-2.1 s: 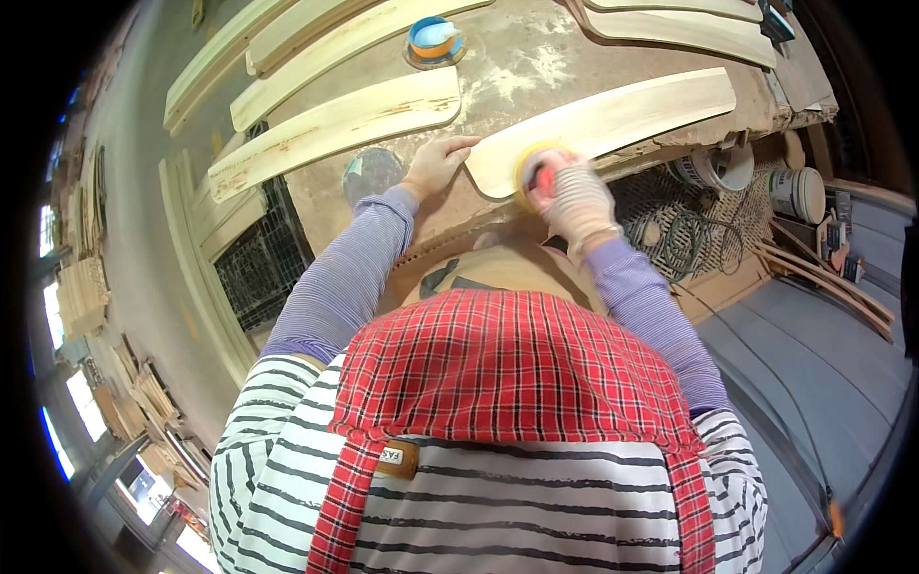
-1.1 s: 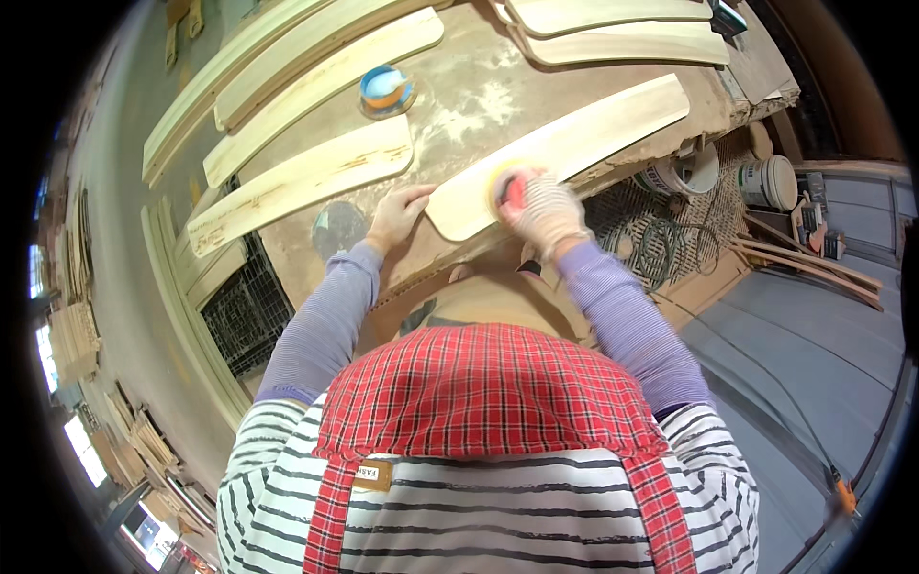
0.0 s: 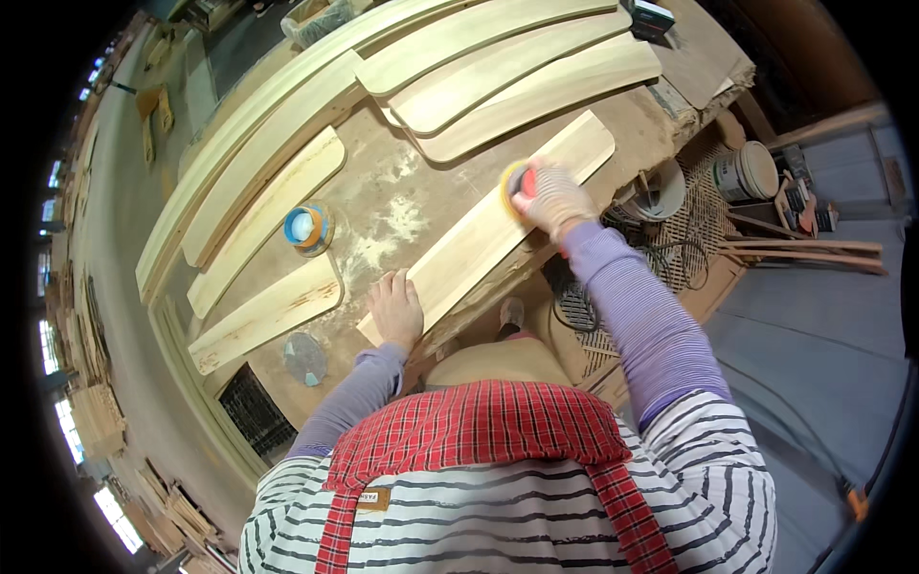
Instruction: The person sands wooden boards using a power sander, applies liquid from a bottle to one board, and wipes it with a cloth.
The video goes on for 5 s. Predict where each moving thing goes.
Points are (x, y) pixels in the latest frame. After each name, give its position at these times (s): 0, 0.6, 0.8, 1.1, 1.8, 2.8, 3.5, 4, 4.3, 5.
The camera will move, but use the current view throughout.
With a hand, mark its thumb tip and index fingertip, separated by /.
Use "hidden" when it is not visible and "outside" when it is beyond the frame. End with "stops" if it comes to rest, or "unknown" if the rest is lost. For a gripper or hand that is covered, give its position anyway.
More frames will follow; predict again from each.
red and yellow power sander: (523, 185) (468, 227) (514, 192) (587, 145) (600, 157) (668, 181) (604, 143) (497, 192) (598, 135) (619, 155)
smooth pale wooden board: (485, 232) (496, 211) (489, 229) (490, 231) (499, 227) (346, 197) (483, 247) (485, 251) (496, 239) (510, 234)
left hand: (411, 283)/(406, 271) (409, 282)/(404, 269) (409, 283)/(405, 271) (413, 284)/(408, 271) (458, 310)/(442, 265) (375, 181)/(304, 143) (478, 281)/(484, 284) (425, 276)/(423, 282) (429, 269)/(428, 271) (461, 247)/(460, 244)
right hand: (522, 193)/(532, 168) (475, 239)/(472, 221) (517, 202)/(524, 180) (578, 147)/(597, 125) (594, 157)/(609, 137) (669, 180)/(677, 157) (605, 143)/(613, 108) (502, 205)/(502, 178) (587, 134)/(607, 113) (612, 162)/(630, 143)

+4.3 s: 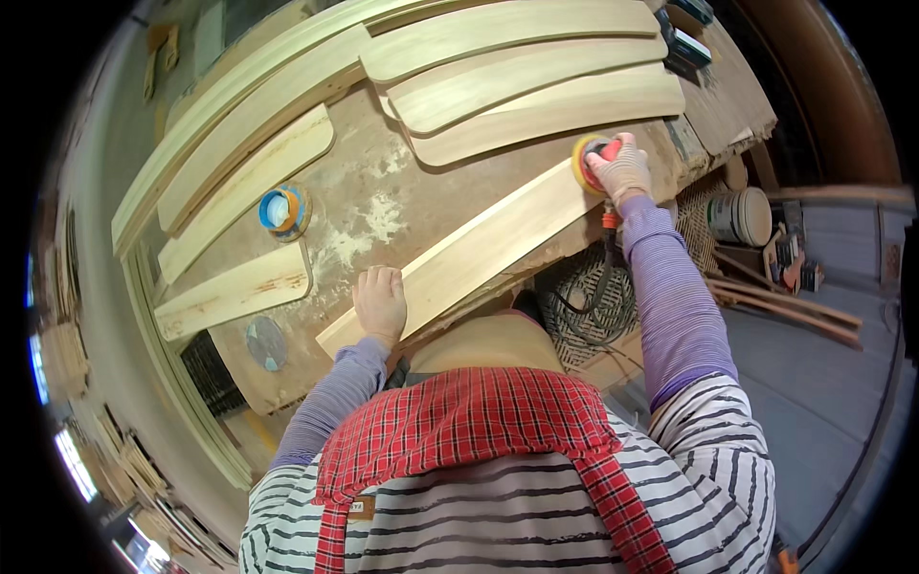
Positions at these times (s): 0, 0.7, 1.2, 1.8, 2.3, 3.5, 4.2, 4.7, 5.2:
red and yellow power sander: (597, 161) (614, 186) (610, 194) (524, 208) (565, 163) (537, 200) (571, 223) (523, 248) (587, 214)
smooth pale wooden board: (471, 253) (486, 249) (484, 246) (474, 247) (473, 255) (455, 268) (463, 258) (456, 259) (469, 255)
left hand: (399, 274)/(397, 275) (434, 257)/(434, 253) (429, 252)/(427, 250) (430, 248)/(426, 248) (433, 248)/(428, 251) (354, 298)/(355, 296) (349, 297)/(348, 295) (353, 293)/(352, 291) (345, 298)/(345, 296)
right hand: (586, 158)/(612, 139) (606, 193)/(628, 175) (602, 203)/(618, 190) (536, 217)/(533, 205) (566, 173)/(577, 149) (529, 200)/(559, 175) (558, 220)/(583, 207) (500, 259)/(524, 236) (576, 215)/(604, 193)

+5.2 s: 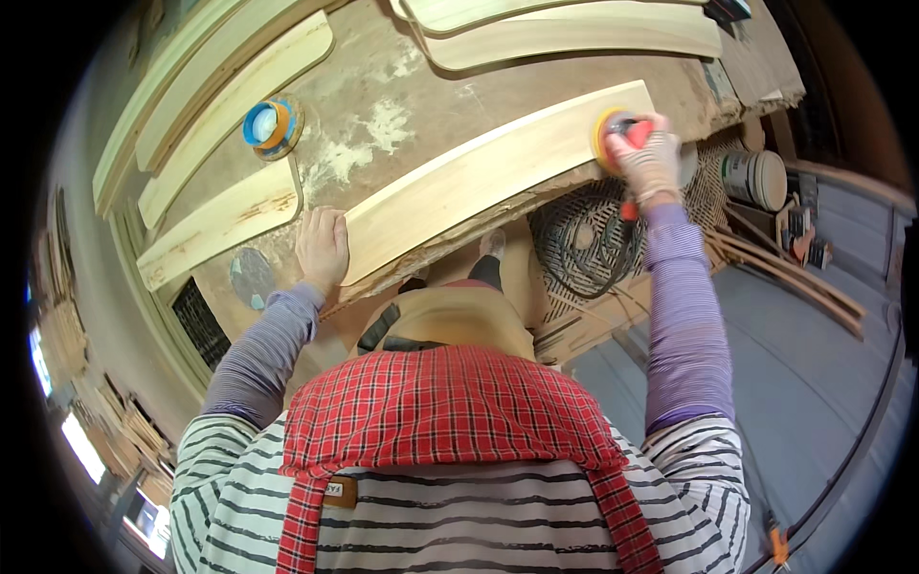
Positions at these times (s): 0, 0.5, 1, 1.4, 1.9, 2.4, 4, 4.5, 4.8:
red and yellow power sander: (623, 139) (441, 217) (591, 169) (544, 179) (554, 148) (516, 149) (378, 242) (404, 200) (350, 279)
smooth pale wooden board: (488, 171) (482, 161) (470, 173) (471, 171) (475, 173) (474, 160) (487, 149) (464, 163) (455, 170)
left hand: (343, 216)/(343, 215) (352, 205)/(350, 204) (351, 206)/(348, 208) (353, 204)/(350, 204) (347, 219)/(347, 219) (349, 212)/(348, 212) (326, 215)/(334, 209) (295, 210)/(329, 205) (295, 208)/(332, 204)
right hand: (613, 139)/(643, 121) (445, 239)/(447, 208) (578, 178)/(607, 149) (535, 194)/(552, 156) (543, 158)/(569, 128) (508, 168)/(529, 137) (381, 261)/(376, 233) (400, 213)/(412, 173) (364, 305)/(350, 273)

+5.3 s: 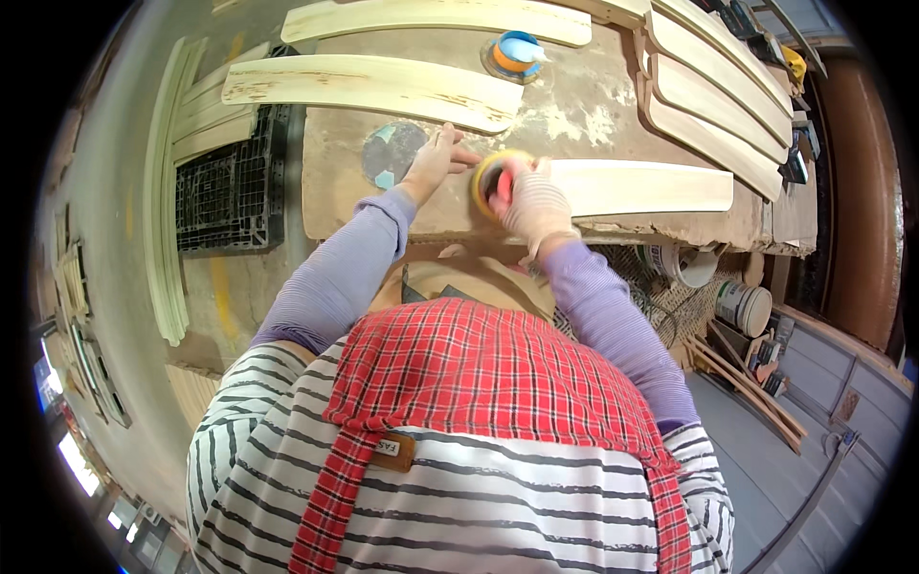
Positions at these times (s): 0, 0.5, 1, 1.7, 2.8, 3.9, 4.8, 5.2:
red and yellow power sander: (500, 184) (622, 161) (617, 162) (529, 159) (577, 166) (594, 206) (531, 236) (523, 222)
smooth pale wooden board: (610, 187) (614, 188) (614, 188) (620, 184) (633, 190) (630, 187) (629, 192) (625, 194)
left hand: (450, 122)/(464, 137) (361, 181)/(384, 185) (427, 191)/(426, 179) (485, 188)/(492, 160) (501, 180)/(495, 172) (507, 175)/(512, 168) (512, 175)/(515, 168) (502, 170)/(514, 162)
right hand: (500, 200)/(511, 172) (617, 156)/(639, 147) (609, 158)/(636, 142) (526, 176)/(543, 148) (574, 174)/(592, 149) (591, 214)/(610, 194) (529, 257)/(536, 233) (521, 244)/(531, 217)

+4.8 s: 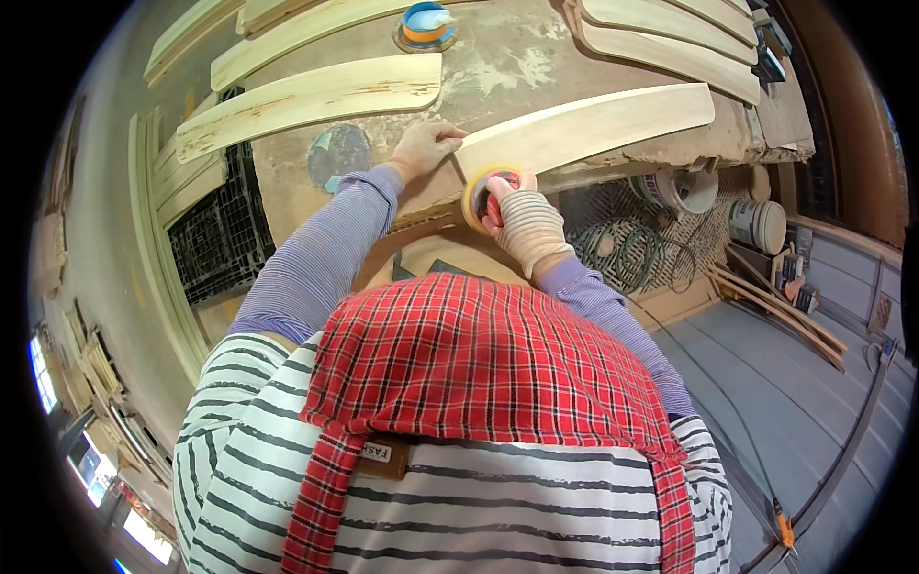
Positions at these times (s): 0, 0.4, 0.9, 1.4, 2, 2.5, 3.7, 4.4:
red and yellow power sander: (492, 198) (479, 186) (560, 148) (535, 160) (549, 152) (595, 166) (695, 119) (645, 154)
smooth pale wooden board: (589, 126) (586, 130) (598, 126) (604, 122) (606, 122) (607, 124) (626, 122) (518, 169)
left hand: (461, 144)/(464, 135) (451, 141)/(462, 130) (454, 154)/(457, 146) (451, 147)/(453, 139) (452, 145)/(454, 137) (455, 149)/(458, 140) (513, 187)/(507, 123) (404, 168)/(400, 152)
right hand: (497, 220)/(497, 194) (483, 209)/(486, 179) (555, 160)/(576, 140) (535, 175)/(543, 156) (544, 173)/(558, 149) (590, 183)/(611, 156) (692, 113)/(716, 109) (643, 149)/(671, 138)

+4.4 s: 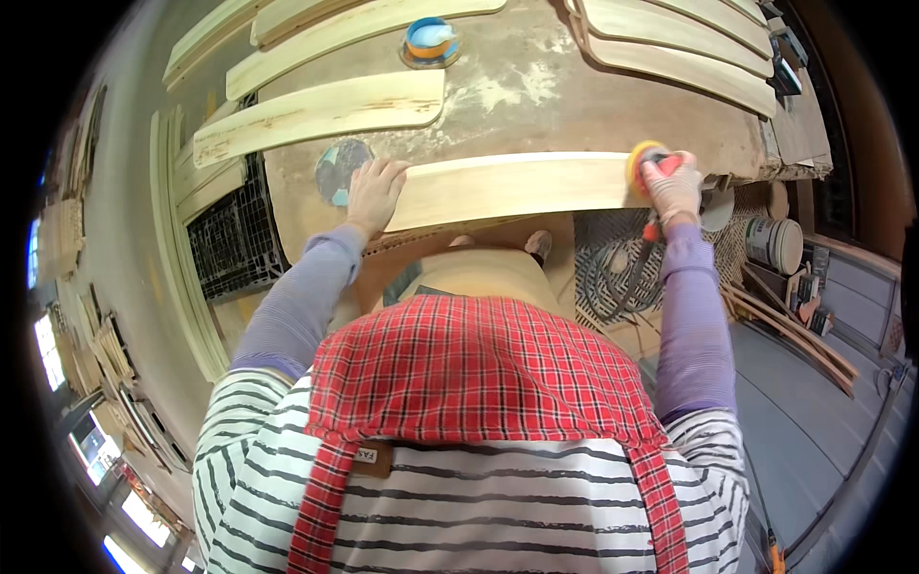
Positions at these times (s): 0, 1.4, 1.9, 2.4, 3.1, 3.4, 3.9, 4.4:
red and yellow power sander: (652, 169) (510, 192) (546, 179) (697, 167) (683, 149) (685, 145) (558, 117) (633, 142)
smooth pale wooden board: (520, 185) (539, 170) (553, 157) (576, 156) (577, 149) (574, 148) (565, 139) (567, 137)
left hand: (410, 182)/(406, 166) (454, 154)/(444, 154) (485, 143)/(476, 144) (501, 143)/(493, 145) (503, 137)/(495, 140) (501, 139)/(495, 141) (484, 119)/(483, 126) (545, 177)/(538, 109)
right hand: (650, 164)/(679, 153) (504, 213)/(513, 187) (542, 192)/(558, 178) (696, 166)/(719, 164) (682, 153)/(700, 145) (683, 151)/(701, 142) (559, 135)/(568, 115) (628, 154)/(647, 136)

